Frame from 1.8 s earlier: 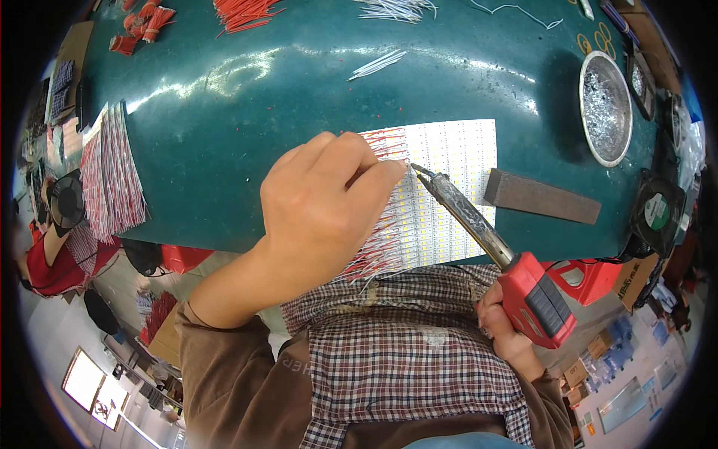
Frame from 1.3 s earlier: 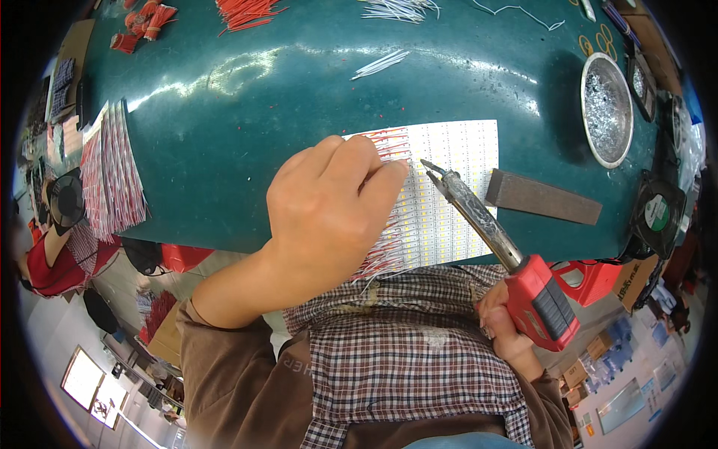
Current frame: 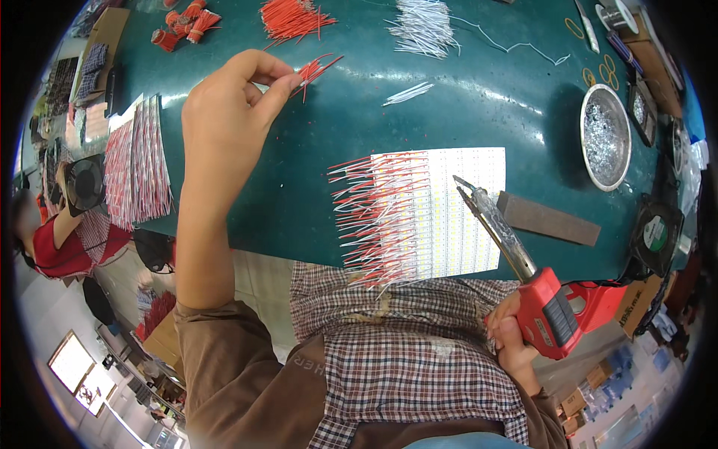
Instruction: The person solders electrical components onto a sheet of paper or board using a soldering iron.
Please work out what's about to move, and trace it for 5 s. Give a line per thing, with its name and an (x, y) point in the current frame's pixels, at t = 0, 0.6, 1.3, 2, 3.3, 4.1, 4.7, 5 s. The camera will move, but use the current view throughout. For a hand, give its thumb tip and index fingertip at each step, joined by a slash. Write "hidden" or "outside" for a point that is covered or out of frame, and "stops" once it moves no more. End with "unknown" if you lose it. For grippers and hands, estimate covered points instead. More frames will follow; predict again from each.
red soldering gun: (532, 283) (532, 288) (516, 289) (528, 292) (516, 297) (525, 298) (517, 301) (516, 300)
left hand: (289, 81)/(279, 70) (393, 195)/(413, 182) (393, 203)/(415, 190) (394, 202)/(416, 192) (394, 214)/(420, 198) (396, 211)/(419, 196) (396, 220)/(423, 205) (395, 218)/(421, 205)
right hand: (493, 320)/(500, 316) (490, 326)/(497, 316) (480, 326)/(484, 321) (488, 328)/(494, 322) (480, 336)/(483, 325) (486, 334)/(494, 325) (483, 338)/(487, 329) (483, 336)/(487, 326)

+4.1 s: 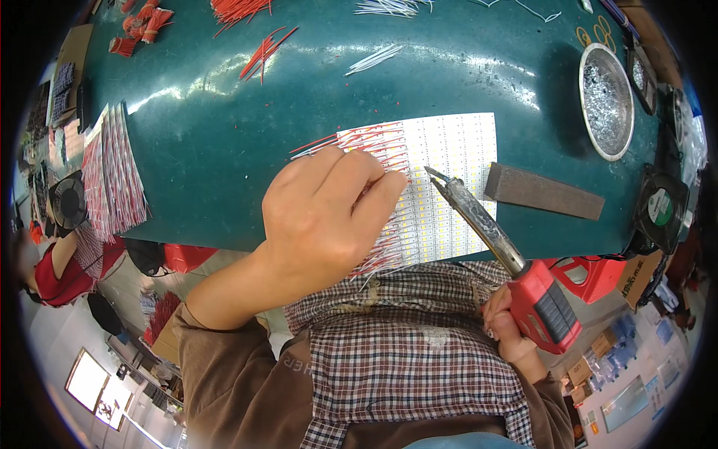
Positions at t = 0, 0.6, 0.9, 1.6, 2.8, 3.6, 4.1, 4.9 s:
left hand: (373, 193)/(398, 175) (375, 203)/(402, 184) (374, 200)/(400, 185) (375, 201)/(399, 185) (377, 213)/(404, 193) (380, 208)/(402, 194) (382, 203)/(401, 190) (379, 209)/(400, 195)

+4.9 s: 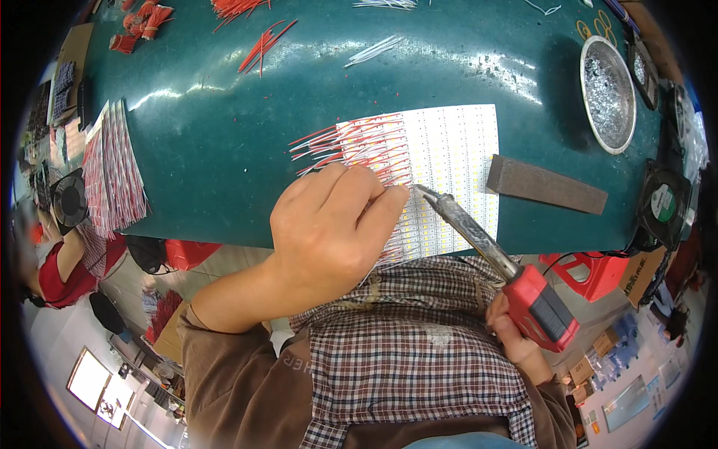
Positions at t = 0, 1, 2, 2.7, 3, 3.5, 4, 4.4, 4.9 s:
red soldering gun: (518, 281) (532, 276) (525, 284) (514, 275) (522, 278) (527, 281) (516, 281) (515, 280) (522, 281)
left hand: (377, 204)/(399, 189) (261, 50)/(246, 55) (378, 207)/(403, 190) (380, 199)/(403, 189) (382, 199)/(404, 189) (363, 211)/(386, 199) (389, 205)/(404, 196) stops
right hand: (485, 322)/(489, 312) (499, 317)/(504, 308) (487, 324)/(488, 310) (482, 317)/(485, 308) (488, 318)/(493, 308) (489, 321)/(490, 311) stops

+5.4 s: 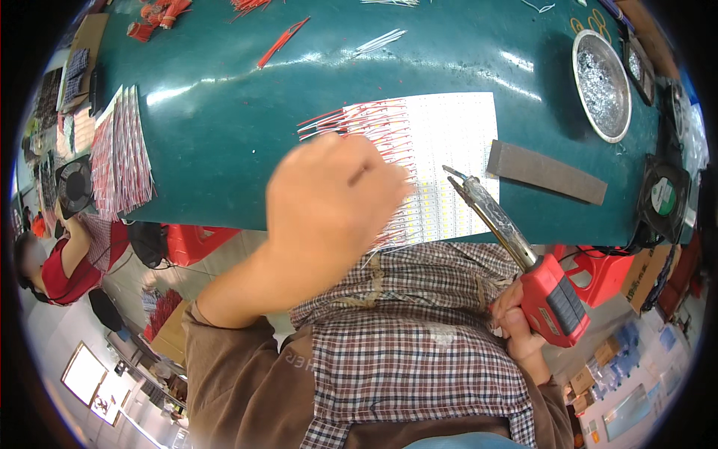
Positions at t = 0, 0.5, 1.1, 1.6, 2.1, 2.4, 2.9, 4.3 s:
red soldering gun: (535, 272) (535, 271) (531, 279) (505, 277) (506, 277) (518, 281) (512, 286) (510, 286)
left hand: (385, 177)/(390, 170) (268, 55)/(253, 53) (366, 194)/(382, 181) (369, 202)/(392, 187) (373, 201)/(395, 187) (377, 202)/(398, 188) (379, 213)/(405, 193) (382, 213)/(403, 201)
right hand: (501, 312)/(504, 303) (500, 312)/(505, 302) (495, 316)/(496, 317) (475, 322)/(477, 310) (476, 318)/(481, 311) (483, 320)/(485, 312) (481, 326)/(484, 316) (482, 329)/(486, 316)

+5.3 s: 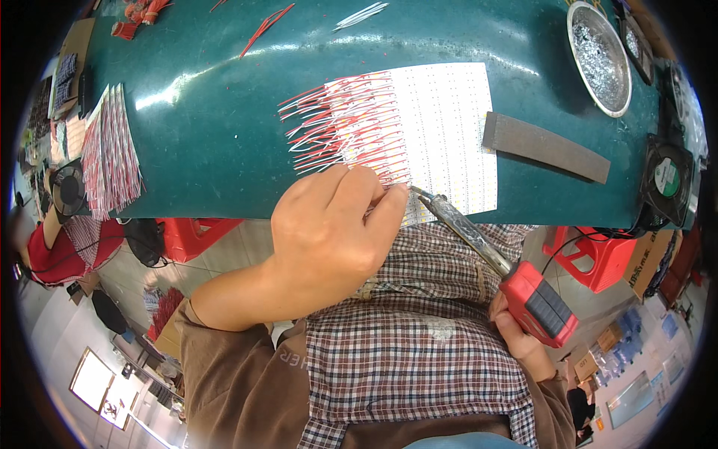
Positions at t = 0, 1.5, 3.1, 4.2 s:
red soldering gun: (513, 277) (532, 270) (509, 280) (527, 276)
left hand: (379, 201)/(399, 187) (257, 45)/(239, 39) (371, 212)/(373, 210) (347, 213)/(354, 200)
right hand: (486, 321)/(490, 308) (496, 309)/(498, 304) (485, 323)/(488, 310) (492, 316)/(494, 307)

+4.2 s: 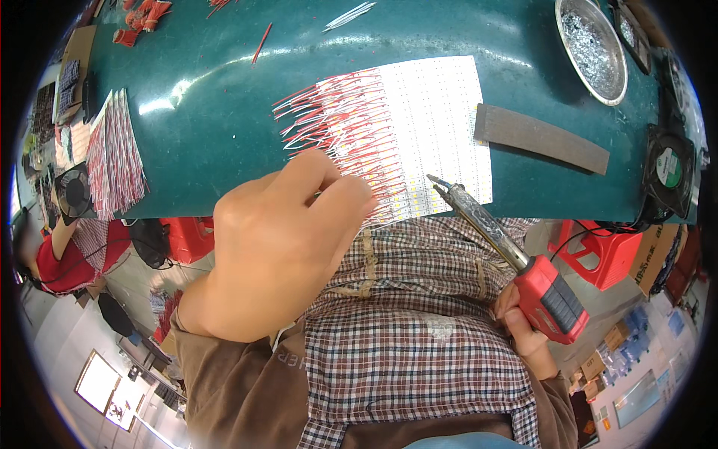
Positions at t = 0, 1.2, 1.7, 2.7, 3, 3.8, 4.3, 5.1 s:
red soldering gun: (530, 272) (514, 279) (515, 278) (511, 281) (520, 281) (516, 281) (524, 282) (599, 282)
left hand: (343, 210)/(349, 196) (371, 213)/(396, 199) (371, 212)/(395, 199) (372, 218)/(396, 201) (371, 219)/(396, 200) (377, 223)/(400, 206) (375, 221)/(396, 207) (264, 37)/(249, 43)
right hand: (495, 313)/(497, 304) (486, 325)/(490, 311) (488, 322)/(491, 309) (486, 324)/(491, 312) (489, 323)/(492, 312) (489, 324)/(494, 314) (491, 326)/(497, 315) (595, 285)/(611, 296)

